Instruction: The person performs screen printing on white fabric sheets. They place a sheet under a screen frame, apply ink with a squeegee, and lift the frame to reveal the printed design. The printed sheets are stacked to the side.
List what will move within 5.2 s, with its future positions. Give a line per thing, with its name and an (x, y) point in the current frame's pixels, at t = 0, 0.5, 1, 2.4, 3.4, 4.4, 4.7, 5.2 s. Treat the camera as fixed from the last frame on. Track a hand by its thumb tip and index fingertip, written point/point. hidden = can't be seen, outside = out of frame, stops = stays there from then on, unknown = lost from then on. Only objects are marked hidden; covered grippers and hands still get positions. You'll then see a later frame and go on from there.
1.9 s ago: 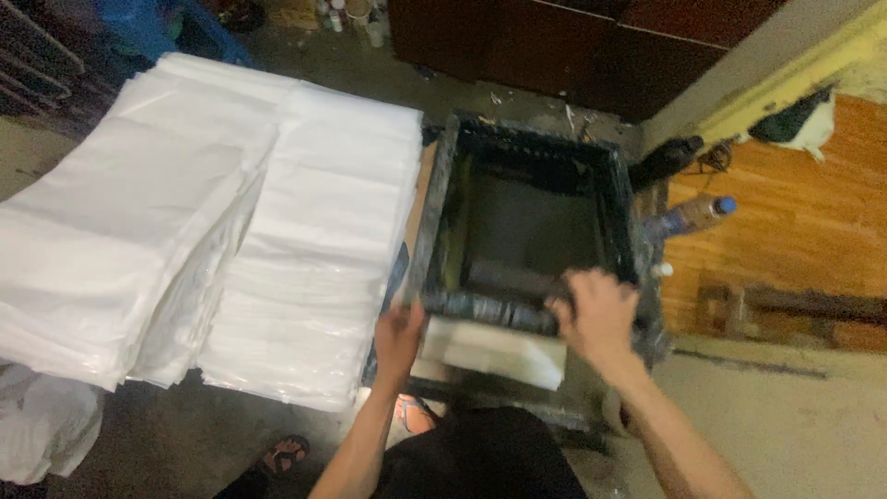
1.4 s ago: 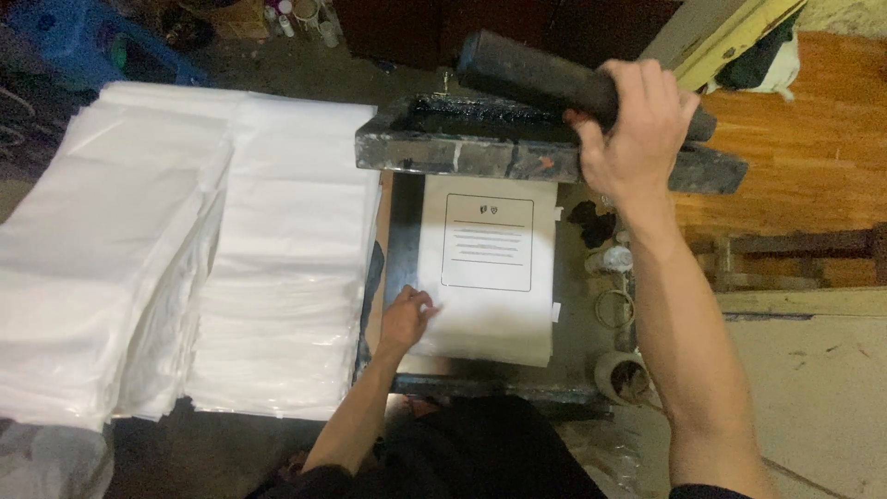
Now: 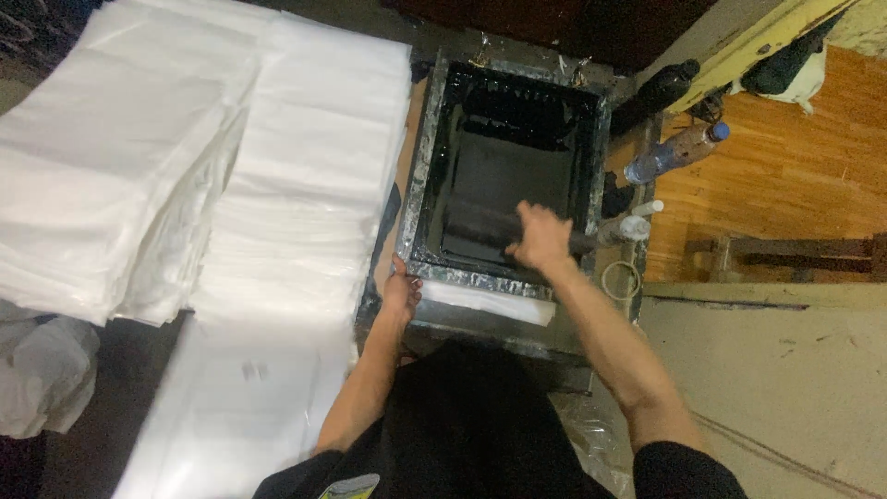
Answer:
ink-stained screen printing frame: (507, 173) (507, 173) (532, 157) (523, 194) (511, 177) (511, 177) (564, 137) (603, 106)
black squeegee: (520, 229) (516, 159) (559, 211) (547, 262) (524, 246) (522, 254) (620, 121) (682, 34)
white fabric sheet: hidden hidden hidden (483, 309) (483, 309) (483, 309) (483, 309) (511, 240)
left hand: (396, 253)/(415, 270) (387, 294)/(394, 309) (415, 226)/(413, 235) (436, 283)/(419, 252) (440, 283)/(423, 274) (430, 282)/(395, 267) (457, 235)/(446, 217) (443, 295)/(435, 292)
right hand: (512, 249)/(518, 210) (511, 181)/(517, 151) (567, 235)/(579, 206) (557, 268)/(561, 248) (516, 259)/(524, 230) (514, 264)/(518, 243) (608, 154)/(633, 117) (638, 53)/(689, 13)

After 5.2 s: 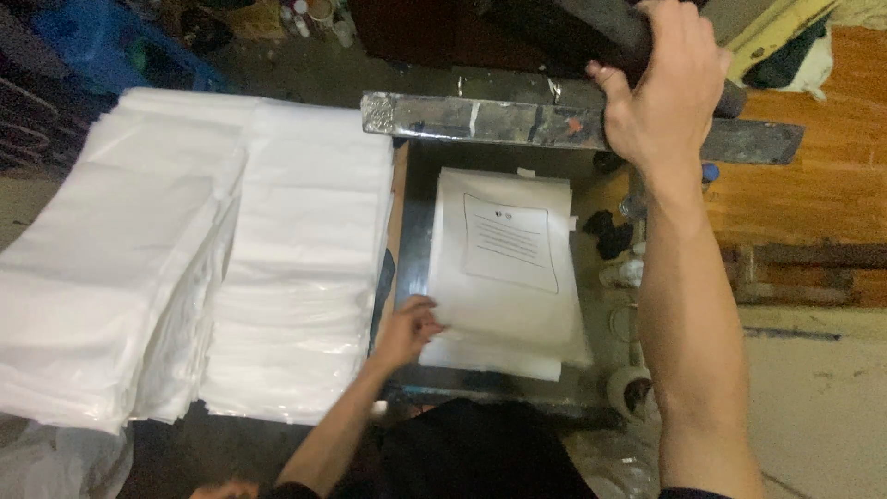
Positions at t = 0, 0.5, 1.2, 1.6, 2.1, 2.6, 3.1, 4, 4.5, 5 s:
ink-stained screen printing frame: (568, 128) (544, 167) (495, 208) (495, 208) (530, 153) (574, 89) (572, 102) (489, 174) (489, 174) (522, 144)
black squeegee: (631, 49) (581, 116) (517, 265) (522, 194) (593, 136) (634, 6) (626, 26) (519, 254) (521, 178) (577, 153)
white fabric sheet: (506, 266) (291, 271) outside hidden hidden hidden hidden hidden hidden hidden
white fabric sheet: hidden (469, 290) (469, 290) (469, 290) (469, 290) (503, 234) (393, 253) (321, 230) stops
left hand: (442, 331)/(434, 329) (226, 314)/(219, 283) (442, 321)/(413, 312) (434, 325)/(407, 318) (453, 268)/(439, 247) (449, 309)/(443, 302) (320, 274)/(324, 265) (444, 291)/(420, 284) (440, 309)/(416, 303) (449, 235)/(430, 222)
right hand: (590, 73)/(632, 27) (567, 146)/(597, 106) (519, 271)/(517, 243) (510, 218)/(515, 186) (589, 149)/(612, 130) (601, 35)/outside (587, 45)/outside (514, 275)/(513, 241) (514, 198)/(515, 167) (584, 175)/(599, 147)

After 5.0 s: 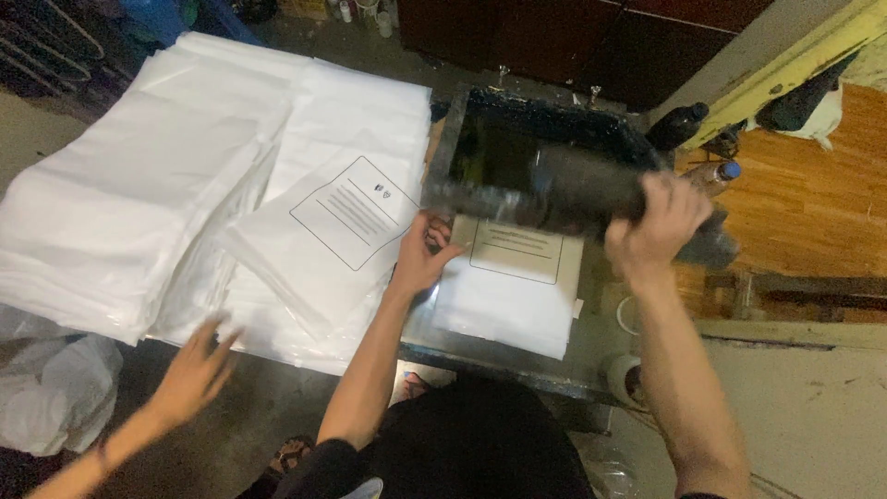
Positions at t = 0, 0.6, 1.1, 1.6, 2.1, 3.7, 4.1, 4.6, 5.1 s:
ink-stained screen printing frame: (561, 169) (611, 119) (570, 174) (522, 203) (522, 203) (595, 138) (570, 170) (504, 211) (504, 211)
black squeegee: (617, 187) (683, 53) (624, 148) (531, 277) (537, 195) (657, 83) (615, 131) (533, 245) (521, 253)
white fabric sheet: (507, 284) (516, 255) (282, 254) (335, 211) (335, 211) hidden hidden hidden hidden
white fabric sheet: hidden hidden (501, 297) (501, 297) (501, 297) (467, 269) (354, 257) (347, 247) (347, 247)
left hand: (464, 252)/(446, 236) (419, 315)/(416, 313) (265, 292)/(271, 260) (452, 305)/(423, 292) (439, 334)/(410, 320) (373, 298)/(374, 290) (269, 274)/(264, 247) (440, 323)/(420, 305) (434, 319)/(405, 300)
right hand: (622, 212)/(640, 184) (661, 82)/(710, 38) (616, 170)/(643, 144) (520, 295)/(528, 262) (529, 215)/(537, 184) (614, 86)/(658, 56) (594, 154)/(624, 119) (526, 253)/(529, 234) (514, 270)/(518, 240)

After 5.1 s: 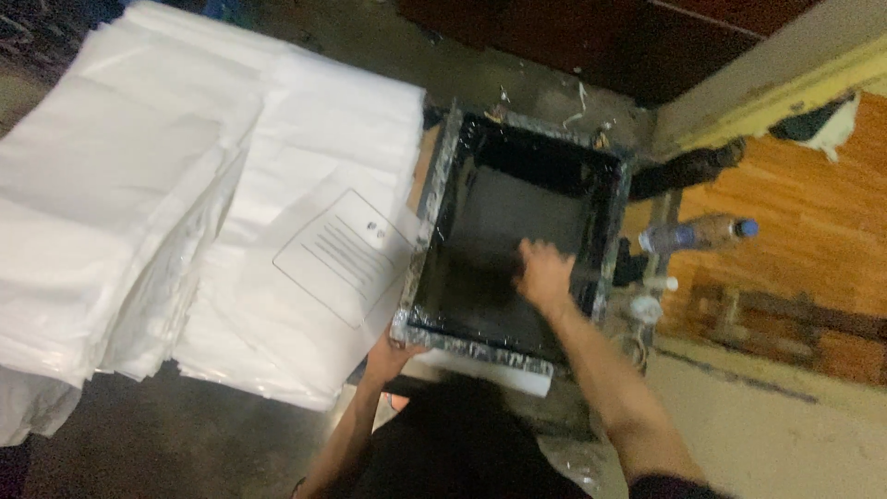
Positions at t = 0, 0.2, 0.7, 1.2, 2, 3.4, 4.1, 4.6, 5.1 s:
ink-stained screen printing frame: (516, 238) (516, 238) (516, 238) (516, 238) (587, 202) (515, 237) (531, 187) (576, 157) (612, 140)
black squeegee: (527, 263) (520, 307) (539, 258) (538, 303) (657, 123) (535, 229) (569, 249) (665, 128) (687, 44)
white fabric sheet: (482, 371) (482, 371) (482, 371) (482, 371) (492, 291) (246, 387) hidden hidden hidden
white fabric sheet: hidden hidden hidden hidden hidden (453, 340) (453, 340) (493, 275) (321, 281)
left hand: (428, 338)/(396, 308) (430, 327)/(404, 301) (427, 349)/(396, 326) (438, 321)/(413, 297) (439, 328)/(439, 317) (426, 335)/(399, 318) (446, 265)/(417, 250) (436, 307)/(427, 306) (217, 274)/(227, 262)
right hand: (518, 282)/(524, 248) (508, 321)/(516, 287) (532, 264)/(535, 235) (528, 304)/(538, 281) (659, 154)/(709, 120) (525, 240)/(534, 212) (569, 276)/(588, 251) (652, 153)/(692, 113) (672, 99)/(734, 56)

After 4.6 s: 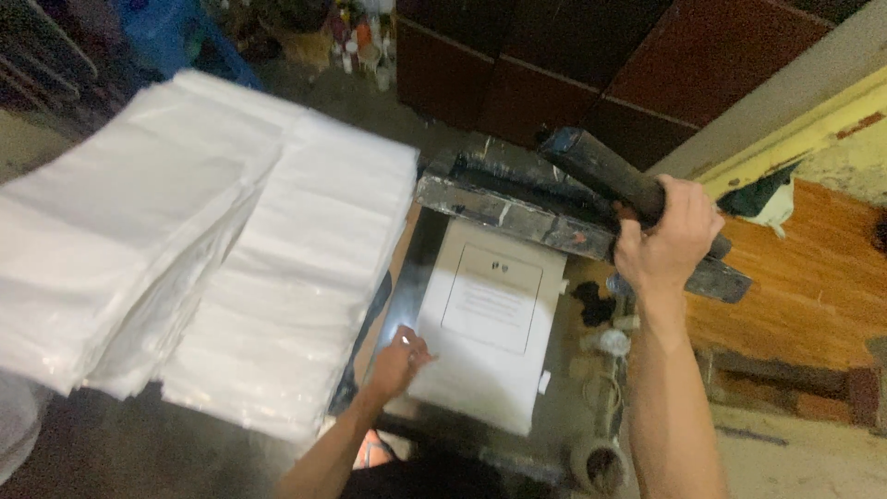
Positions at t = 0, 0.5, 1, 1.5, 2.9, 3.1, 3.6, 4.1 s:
ink-stained screen printing frame: (561, 215) (592, 202) (505, 269) (499, 269) (499, 269) (499, 269) (566, 218) (581, 189)
black squeegee: (635, 191) (646, 128) (533, 331) (525, 234) (520, 272) (507, 337) (609, 201) (628, 135)
white fabric sheet: (488, 322) (318, 328) (270, 318) (270, 318) (270, 318) (270, 318) (270, 318) hidden
white fabric sheet: hidden (468, 373) (468, 373) (468, 373) (468, 373) (468, 373) (491, 313) (414, 303)
left hand: (428, 361)/(419, 360) (211, 320)/(223, 309) (417, 352)/(403, 320) (410, 397)/(393, 366) (416, 380)/(387, 356) (421, 358)/(387, 338) (430, 337)/(421, 329) (323, 315)/(325, 307)
right hand: (626, 212)/(655, 179) (639, 170)/(683, 138) (547, 340)/(548, 326) (514, 250)/(522, 228) (505, 284)/(515, 257) (495, 342)/(505, 322) (599, 217)/(623, 186) (608, 149)/(648, 124)

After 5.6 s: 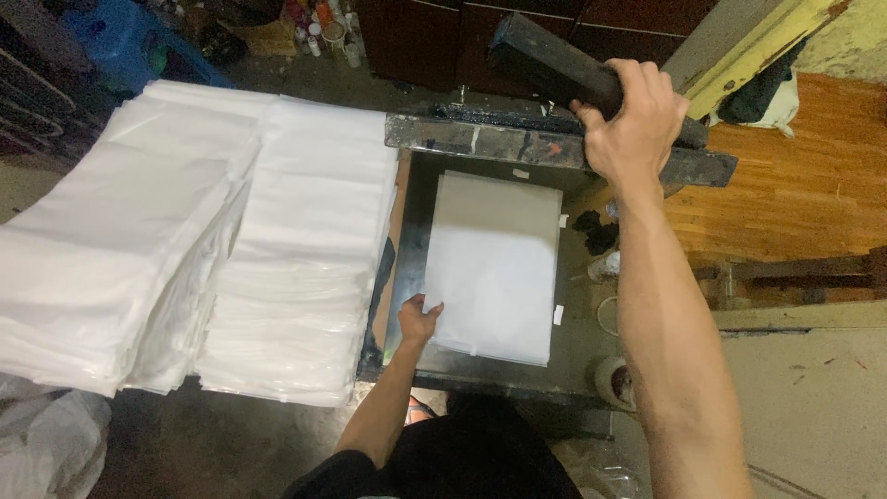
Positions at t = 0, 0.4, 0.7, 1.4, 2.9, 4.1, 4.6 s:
ink-stained screen printing frame: (554, 141) (552, 144) (550, 143) (541, 143) (490, 209) (510, 196) (555, 148)
black squeegee: (596, 83) (590, 78) (594, 84) (588, 79) (523, 237) (536, 252) (612, 88)
white fabric sheet: (492, 268) (488, 276) (489, 277) (489, 269) (486, 321) (486, 321) (490, 270)
thin stack of blank white sheets: (492, 270) (488, 277) (489, 278) (489, 270) (486, 322) stops
left hand: (443, 305)/(433, 304) (437, 294)/(419, 297) (433, 291)/(419, 292) (427, 282)/(421, 287) (436, 306)/(410, 291) (431, 282)/(400, 272) (439, 319)/(435, 317)
right hand: (576, 106)/(603, 73) (572, 101)/(602, 67) (571, 104)/(598, 73) (566, 103)/(595, 71) (522, 263)/(529, 234) (542, 270)/(550, 242) (596, 106)/(631, 64)

